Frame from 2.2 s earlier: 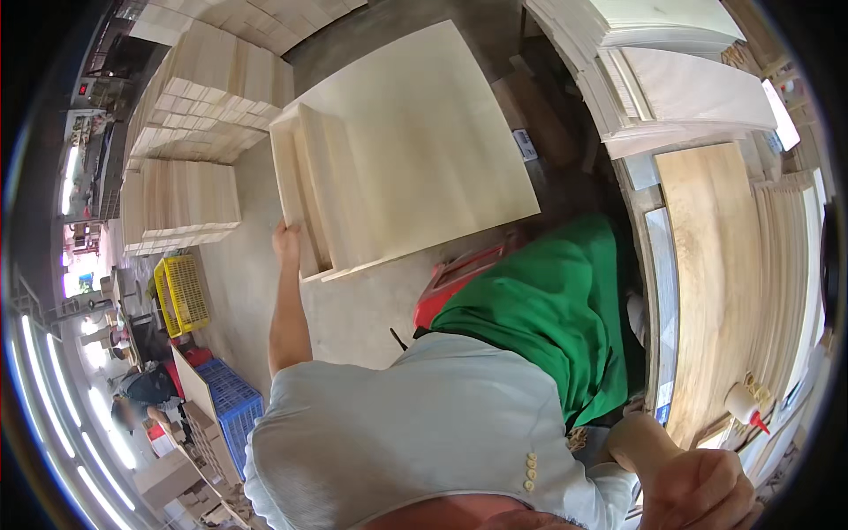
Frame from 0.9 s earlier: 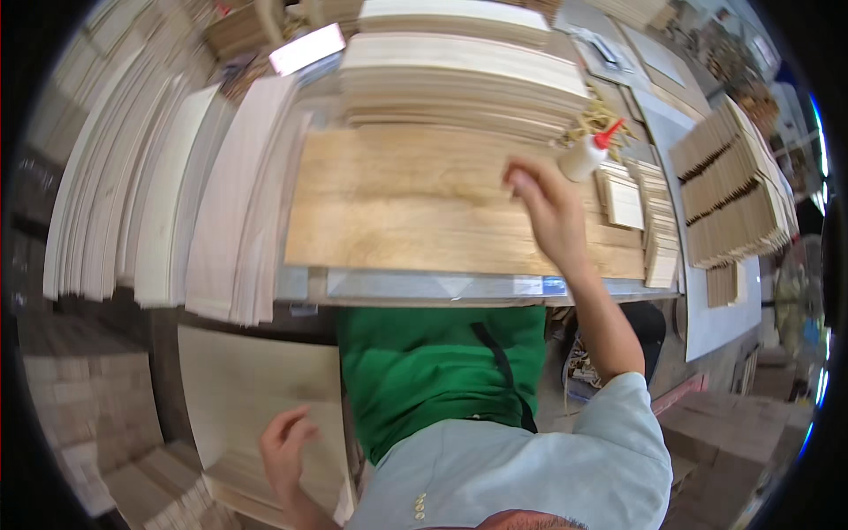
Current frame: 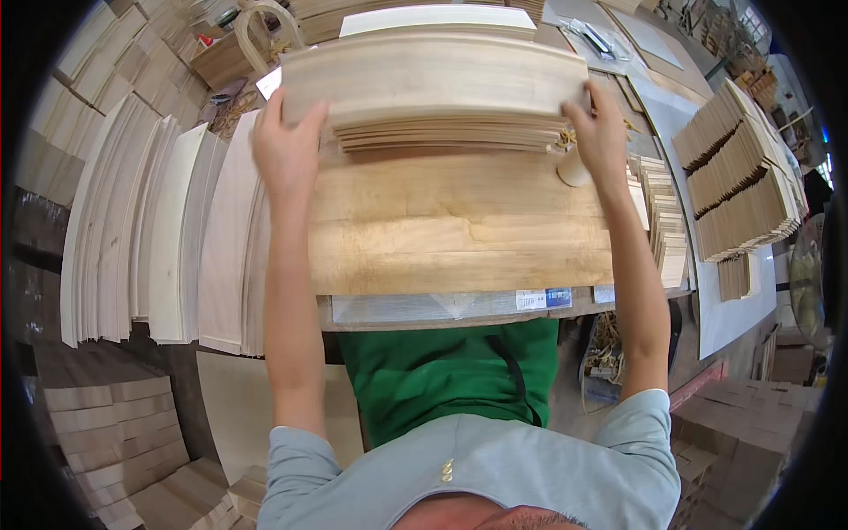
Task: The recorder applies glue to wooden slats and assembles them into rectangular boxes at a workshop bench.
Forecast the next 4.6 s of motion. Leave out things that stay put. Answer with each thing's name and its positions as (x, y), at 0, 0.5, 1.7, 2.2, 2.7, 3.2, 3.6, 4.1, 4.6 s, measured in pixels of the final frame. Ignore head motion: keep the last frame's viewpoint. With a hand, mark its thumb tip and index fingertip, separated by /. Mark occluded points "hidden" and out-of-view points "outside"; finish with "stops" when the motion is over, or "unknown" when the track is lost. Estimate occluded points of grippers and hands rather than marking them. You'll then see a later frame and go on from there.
pale grooved wooden slat: (435, 77) (447, 256) (449, 247) (433, 250) stops
pale grooved wooden slat: (435, 66) (441, 192) stops
white glue bottle with red nozzle: (572, 166) (572, 166) (572, 166) (585, 151) (483, 256) (474, 240) (537, 194) (506, 174) (441, 136)
left hand: (321, 106)/(290, 89) (354, 286)/(320, 261) (360, 288)/(332, 226) (382, 294)/(352, 244) (497, 276)/(477, 222) (480, 248)/(469, 227) (429, 281)/(406, 210) (425, 283)/(407, 217) (420, 284)/(405, 214)
right hand: (565, 109)/(582, 91) (547, 279)/(564, 245) (553, 220)/(580, 191) (565, 159)/(594, 147) (490, 288)/(488, 227) (509, 256)/(494, 231) (566, 198)/(545, 179) (533, 176)/(517, 157) (444, 136)/(450, 122)

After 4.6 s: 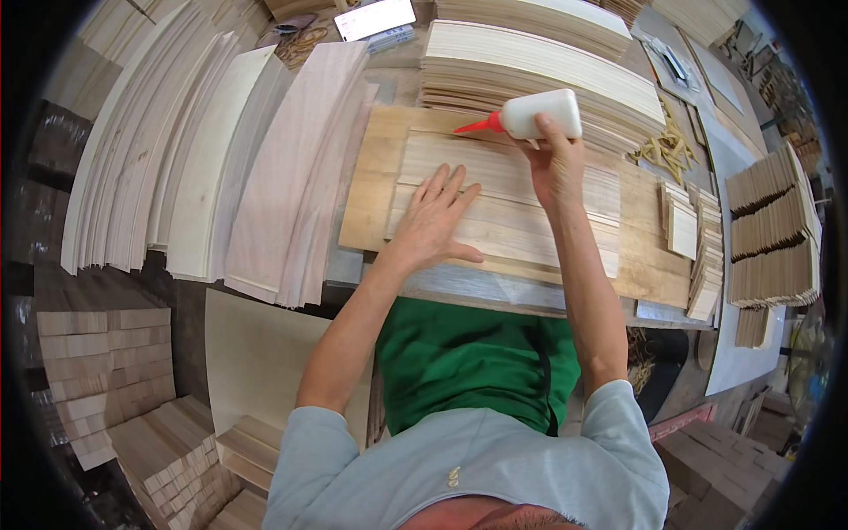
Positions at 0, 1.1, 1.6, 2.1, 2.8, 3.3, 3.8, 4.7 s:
white glue bottle with red nozzle: (535, 115) (471, 94) (529, 140) (538, 156) (490, 100) (475, 101) (568, 122) (671, 176)
left hand: (477, 260)/(476, 185) (476, 258)/(478, 185) (504, 156)/(486, 137) (535, 179)/(508, 137) (463, 248)/(445, 175) (460, 249)/(443, 178) (453, 247)/(439, 176) (441, 255)/(433, 180)
right hand: (540, 117)/(543, 104) (458, 103)/(480, 77) (544, 148)/(534, 131) (578, 161)/(544, 144) (484, 106)/(500, 86) (464, 107)/(487, 88) (558, 129)/(577, 106) (666, 181)/(678, 167)

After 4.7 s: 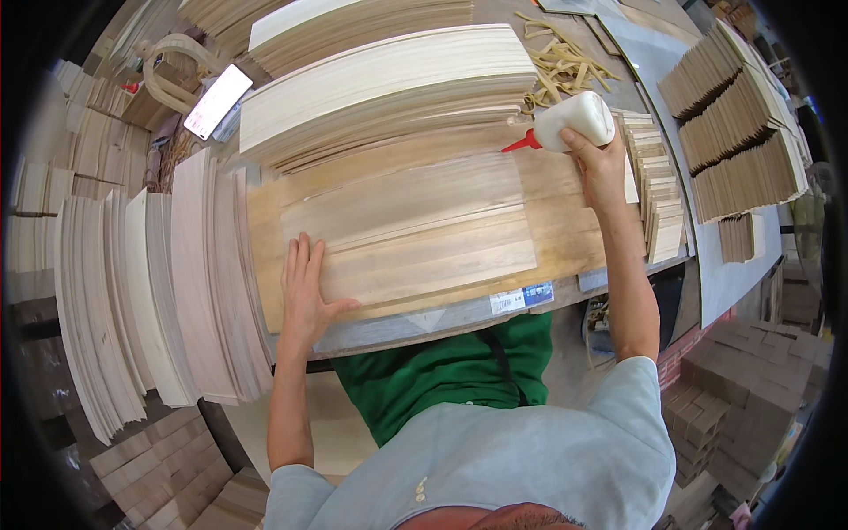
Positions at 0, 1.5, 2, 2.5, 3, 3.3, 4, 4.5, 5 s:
white glue bottle with red nozzle: (570, 123) (785, 155) (574, 167) (521, 162) (526, 190) (506, 189) (346, 193) (316, 215) (326, 219)
left hand: (355, 305)/(317, 243) (353, 296)/(320, 244) (374, 297)/(332, 243) unknown
right hand: (564, 132)/(579, 105) (790, 168)/(775, 133) (603, 163)/(577, 143) (541, 161)/(523, 141) (545, 190)/(525, 168) (521, 193)/(507, 167) (341, 202)/(353, 169) (308, 232)/(320, 191) (318, 236)/(333, 193)

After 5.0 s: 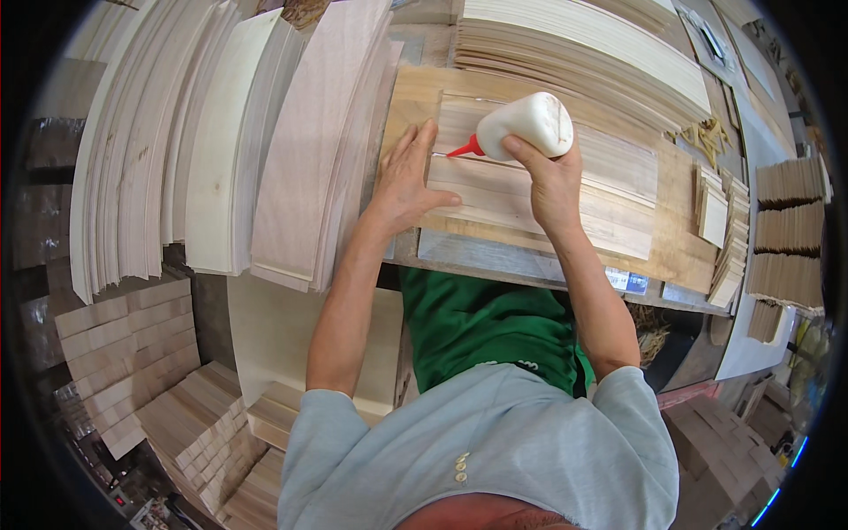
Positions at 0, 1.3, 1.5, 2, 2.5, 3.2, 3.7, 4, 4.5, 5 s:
white glue bottle with red nozzle: (521, 129) (713, 239) (704, 212) (584, 92) (516, 73) (673, 161) (721, 216) (706, 191) (703, 195) (706, 216)
right hand: (510, 139)/(534, 110) (720, 243)/(719, 227) (712, 220)/(709, 201) (582, 93)/(598, 80) (503, 74)/(531, 57) (684, 166)/(680, 151) (726, 217)/(729, 211) (711, 188)/(715, 191) (708, 191)/(712, 195) (709, 212)/(712, 211)

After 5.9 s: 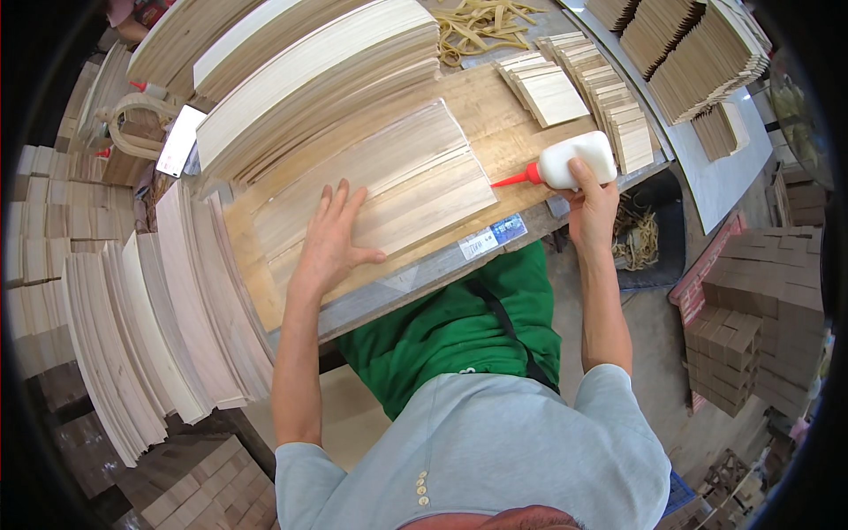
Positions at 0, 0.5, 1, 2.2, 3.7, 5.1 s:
white glue bottle with red nozzle: (572, 162) (577, 154) (234, 239) (221, 203) (490, 70) (485, 80)
thin pinkish plywood sheet: (191, 291) (191, 291) (191, 291) (191, 291) (191, 291) (299, 222)
right hand: (575, 160)/(581, 147) (585, 155)/(575, 136) (241, 249)/(236, 211) (226, 217)/(220, 179) (497, 91)/(493, 57) (440, 127)/(416, 85)

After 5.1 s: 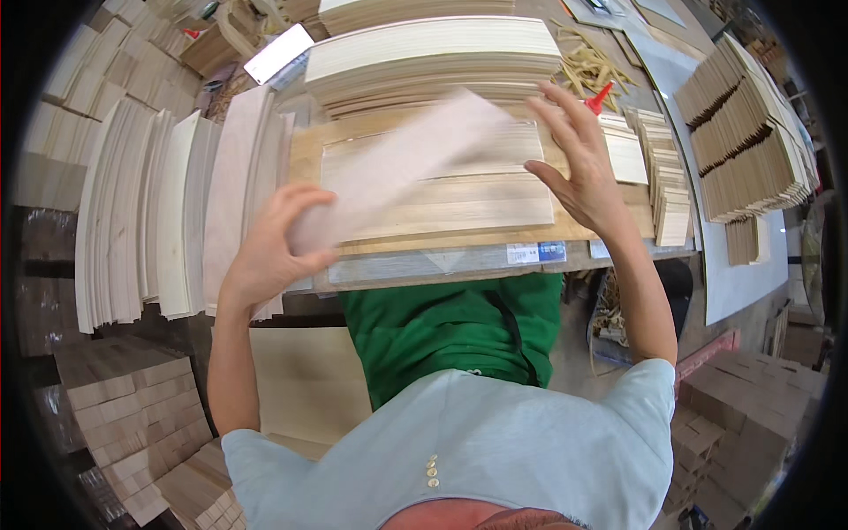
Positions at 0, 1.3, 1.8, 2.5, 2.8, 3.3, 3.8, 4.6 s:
thin pinkish plywood sheet: (398, 166) (440, 169) (446, 174) (449, 175) (446, 176) (443, 178) (442, 175) (449, 171)
small square wooden end piece: (627, 158) (627, 158) (627, 158) (627, 158) (628, 158) (628, 161) (623, 172) (568, 187)
left hand: (321, 257)/(324, 202) (337, 184)/(332, 173) (366, 186)/(362, 176) (403, 183)/(396, 176) (402, 182)/(397, 174) (407, 184)/(401, 178) (401, 182)/(396, 175) (403, 179)/(394, 173)
right hand: (546, 145)/(547, 104) (558, 170)/(558, 159) (553, 175)/(553, 158) (609, 188)/(617, 129) (612, 169)/(646, 138) (609, 179)/(653, 157) (628, 192)/(639, 179) (567, 202)/(577, 185)

